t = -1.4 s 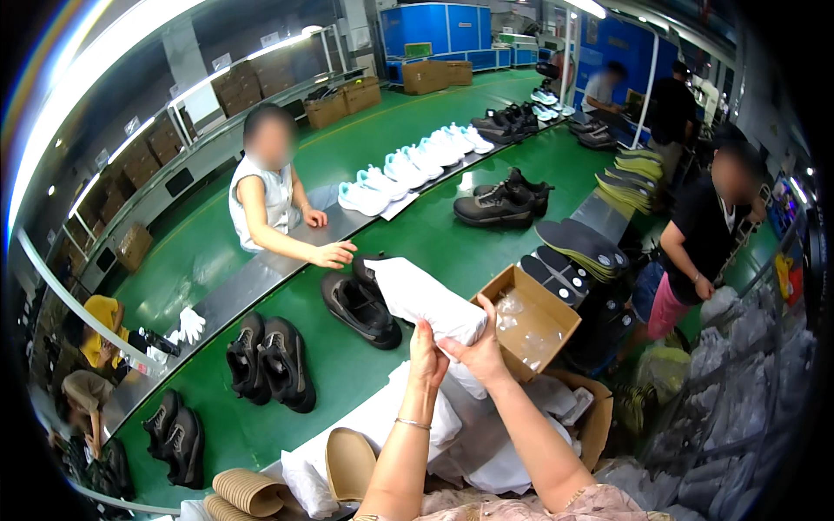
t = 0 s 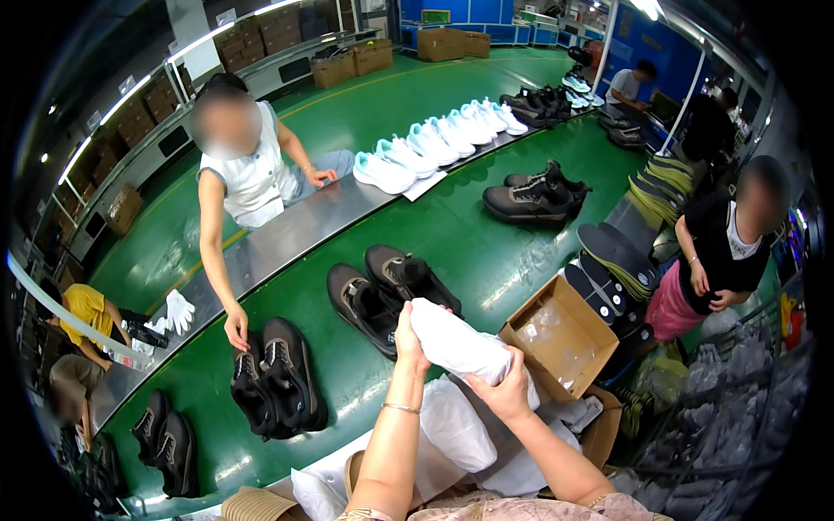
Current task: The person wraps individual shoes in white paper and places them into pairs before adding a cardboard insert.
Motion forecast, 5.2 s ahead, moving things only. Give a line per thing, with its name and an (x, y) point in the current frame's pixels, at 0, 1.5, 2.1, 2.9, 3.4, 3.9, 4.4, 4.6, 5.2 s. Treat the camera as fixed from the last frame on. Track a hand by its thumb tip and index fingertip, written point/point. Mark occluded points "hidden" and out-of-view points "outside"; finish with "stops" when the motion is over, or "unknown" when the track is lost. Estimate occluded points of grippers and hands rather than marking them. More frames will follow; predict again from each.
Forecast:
white paper-wrapped shoe insert: (459, 344) (412, 291) hidden hidden hidden hidden hidden hidden hidden
white paper-wrapped shoe insert: (456, 423) (456, 423) (456, 423) (456, 423) (456, 423) (456, 419) (403, 432) (394, 423) (447, 366)
dark sneaker, right foot: (409, 279) (396, 277) (397, 284) (388, 305) stops
left hand: (403, 301)/(437, 306) (402, 283)/(398, 275) (398, 290)/(396, 279) (348, 347)/(332, 331) (409, 454)/(399, 445) (439, 436)/(442, 435) (373, 425)/(400, 407) (377, 411)/(392, 400) (367, 336)/(356, 328)
right hand: (470, 377)/(503, 348) (418, 311)/(430, 295) (407, 304)/(414, 302) (456, 423)/(453, 416) (480, 445)/(501, 414) (475, 454)/(499, 424) (433, 467)/(441, 437) (423, 445)/(431, 420) (466, 385)/(485, 362)

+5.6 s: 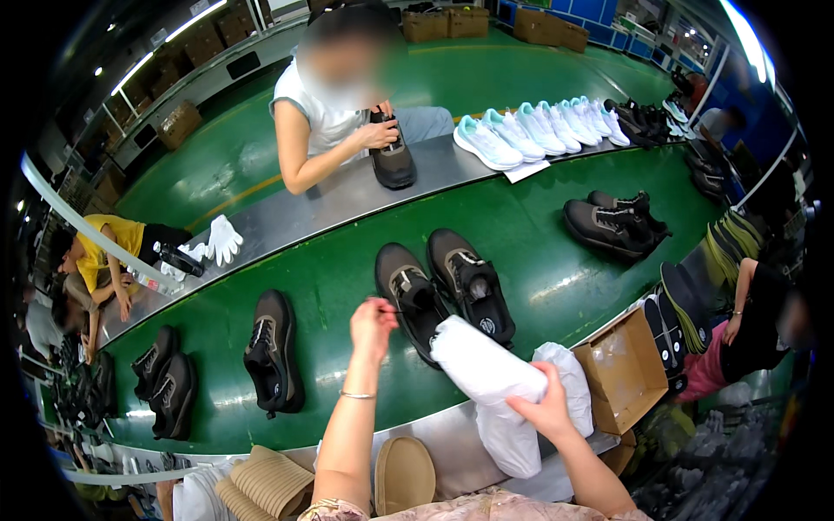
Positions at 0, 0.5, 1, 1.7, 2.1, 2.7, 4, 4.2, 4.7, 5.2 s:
white paper-wrapped shoe insert: (486, 366) (424, 327) (413, 317) hidden hidden (369, 321) stops
white paper-wrapped shoe insert: (568, 382) (568, 382) (568, 382) (568, 382) (568, 382) (568, 382) (568, 382) (568, 382) (568, 382) (553, 390)
dark sneaker, right foot: (469, 284) (469, 284) (469, 284) (469, 284) (469, 284) (441, 289) (412, 296) stops
dark sneaker, left foot: (412, 297) (398, 293) (398, 291) (393, 297) (392, 294) (384, 308) (376, 324) stops
dark laced sneaker, right foot: (625, 211) (625, 211) (625, 211) (625, 211) (625, 211) (625, 211) (610, 218) (581, 246) (556, 269) (546, 277)
dark laced sneaker, left foot: (611, 229) (611, 229) (611, 229) (611, 229) (611, 229) (611, 229) (580, 232) (549, 236) (507, 271) (502, 287)
left hand: (377, 305)/(388, 308) (413, 302)/(401, 282) (400, 301)/(397, 287) (390, 303)/(392, 293) (388, 300)/(391, 290) (462, 342)/(460, 317) (492, 322)/(476, 296) (493, 321)/(476, 297) (502, 308)/(476, 288) (489, 317)/(469, 297)
right hand: (509, 399)/(530, 367) (435, 347)/(448, 322) (412, 337)/(415, 316) (395, 318)/(400, 315) (392, 321)/(395, 308) (590, 329)/(590, 323) (609, 247)/(615, 236) (568, 267)/(575, 257) (580, 303)/(583, 290) (557, 437)/(589, 412)

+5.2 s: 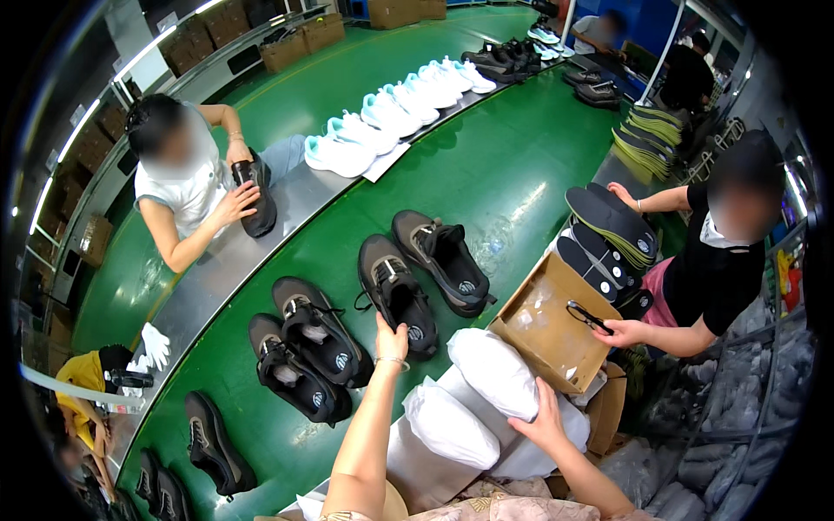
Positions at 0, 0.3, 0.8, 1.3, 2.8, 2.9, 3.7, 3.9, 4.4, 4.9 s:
white paper-wrapped shoe insert: (494, 373) (497, 369) (483, 381) (462, 354) (493, 283) (495, 287) (428, 275) (426, 279) (422, 285) (418, 292)
dark laced sneaker, right foot: (440, 260) (440, 260) (440, 260) (440, 260) (423, 260) (422, 259) (414, 262) (412, 263) (417, 269) (419, 282)
dark laced sneaker, left foot: (396, 293) (376, 308) stops
left hand: (400, 325)/(375, 312) (404, 359)/(389, 350) (463, 372)/(477, 360) (442, 335)/(449, 332) (437, 282)/(430, 271) (429, 275)/(425, 268) (429, 256)/(428, 252) (426, 259)/(426, 255) (429, 263)/(424, 259) (419, 262)/(412, 251)
right hand: (515, 417)/(540, 381) (516, 414)/(540, 385) (500, 432)/(526, 392) (480, 399)/(511, 362) (516, 293)/(530, 270) (518, 299)/(531, 274) (438, 297)/(444, 270) (434, 304)/(444, 274) (434, 286)/(439, 277) (464, 293)/(468, 269)

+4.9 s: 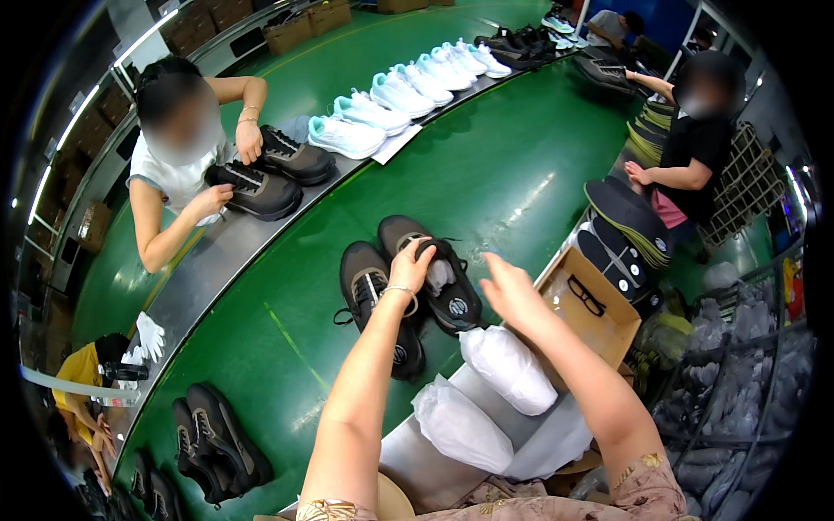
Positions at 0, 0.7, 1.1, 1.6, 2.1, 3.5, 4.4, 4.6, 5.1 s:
white paper-wrapped shoe insert: (461, 425) (461, 425) (471, 417) (472, 415) (450, 440) (471, 414) (366, 341) (360, 346) (358, 348)
dark laced sneaker, right foot: (431, 272) (415, 289) stops
dark laced sneaker, left foot: (374, 302) (374, 302) (374, 302) (374, 302) (374, 302) (370, 331) (354, 310) stops
left hand: (433, 250)/(425, 238) (402, 405)/(381, 389) (453, 423)/(432, 419) (464, 422)/(436, 416) (429, 435)/(444, 413) (370, 291)/(366, 291) (361, 324)/(360, 314) (357, 327)/(355, 317) (352, 332)/(350, 322)
right hand: (483, 287)/(487, 261) (500, 455)/(523, 413) (489, 451)/(512, 419) (493, 454)/(517, 418) (477, 475)/(491, 437) (500, 432)/(511, 403) (366, 359)/(376, 336) (364, 367)/(371, 337) (362, 349)/(364, 335)

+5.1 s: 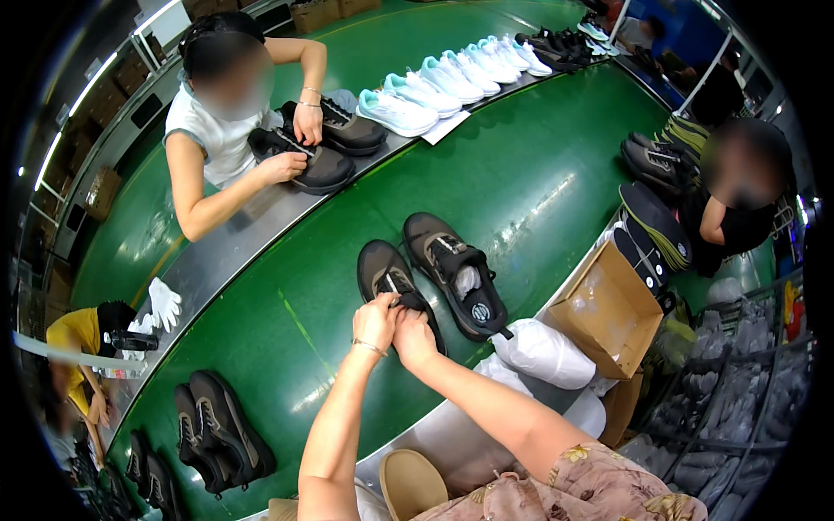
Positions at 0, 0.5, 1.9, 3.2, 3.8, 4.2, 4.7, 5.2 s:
white paper-wrapped shoe insert: (468, 280) (468, 280) (468, 280) (415, 293) (461, 308) (442, 314) (419, 302) (419, 302)
white paper-wrapped shoe insert: (403, 323) (400, 325) (400, 325) (372, 335) (403, 337) (375, 340) (362, 320) (362, 320)
dark laced sneaker, right foot: (455, 275) (455, 275) (445, 280) (429, 285) (455, 300) (433, 303) (419, 301) (419, 301)
dark laced sneaker, left foot: (392, 287) (392, 310) (389, 314) (373, 315) (403, 321) (373, 323) (364, 314) (364, 314)
left hand: (399, 306)/(397, 295) (393, 306)/(389, 293) (485, 345)/(475, 331) (438, 316)/(433, 313) (369, 298)/(377, 311) (419, 376)/(395, 362) (470, 426)/(464, 418) (517, 481)/(513, 478)
right hand: (402, 325)/(406, 311) (443, 326)/(431, 308) (508, 274)/(496, 282) (593, 387)/(585, 385) (585, 383)/(578, 380) (462, 375)/(463, 352) (524, 383)/(525, 370) (549, 440)/(552, 432)

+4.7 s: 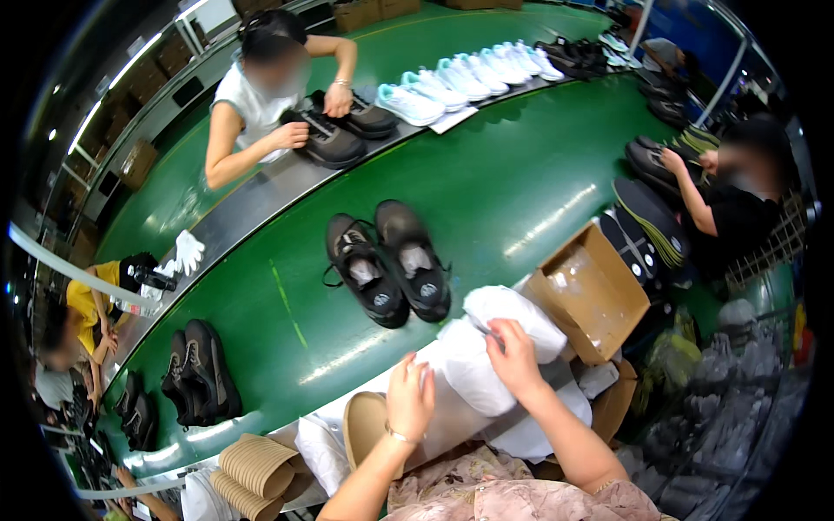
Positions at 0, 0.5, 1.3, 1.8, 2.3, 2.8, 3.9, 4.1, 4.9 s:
stack of brown cardboard inserts: (367, 427) (367, 427) (377, 435) (391, 421) (378, 452) (396, 415) (391, 425) (393, 440) (388, 429)
single brown cardboard insert: hidden hidden hidden hidden hidden hidden (393, 415) (446, 429) (479, 466)
left hand: (431, 375)/(425, 364) (482, 457)/(479, 453) (446, 449)/(448, 432) (448, 442)/(451, 427) (416, 478)/(409, 472) (393, 408)/(379, 390) (382, 420)/(374, 396) (375, 437)/(360, 414) (459, 464)/(463, 462)
right hand: (488, 340)/(489, 326) (518, 415)/(521, 406) (410, 421)/(412, 400) (422, 408)/(412, 384) (408, 396)/(411, 376) (398, 380)/(397, 380) (399, 428)/(401, 422) (470, 440)/(464, 432) (523, 438)/(519, 434)

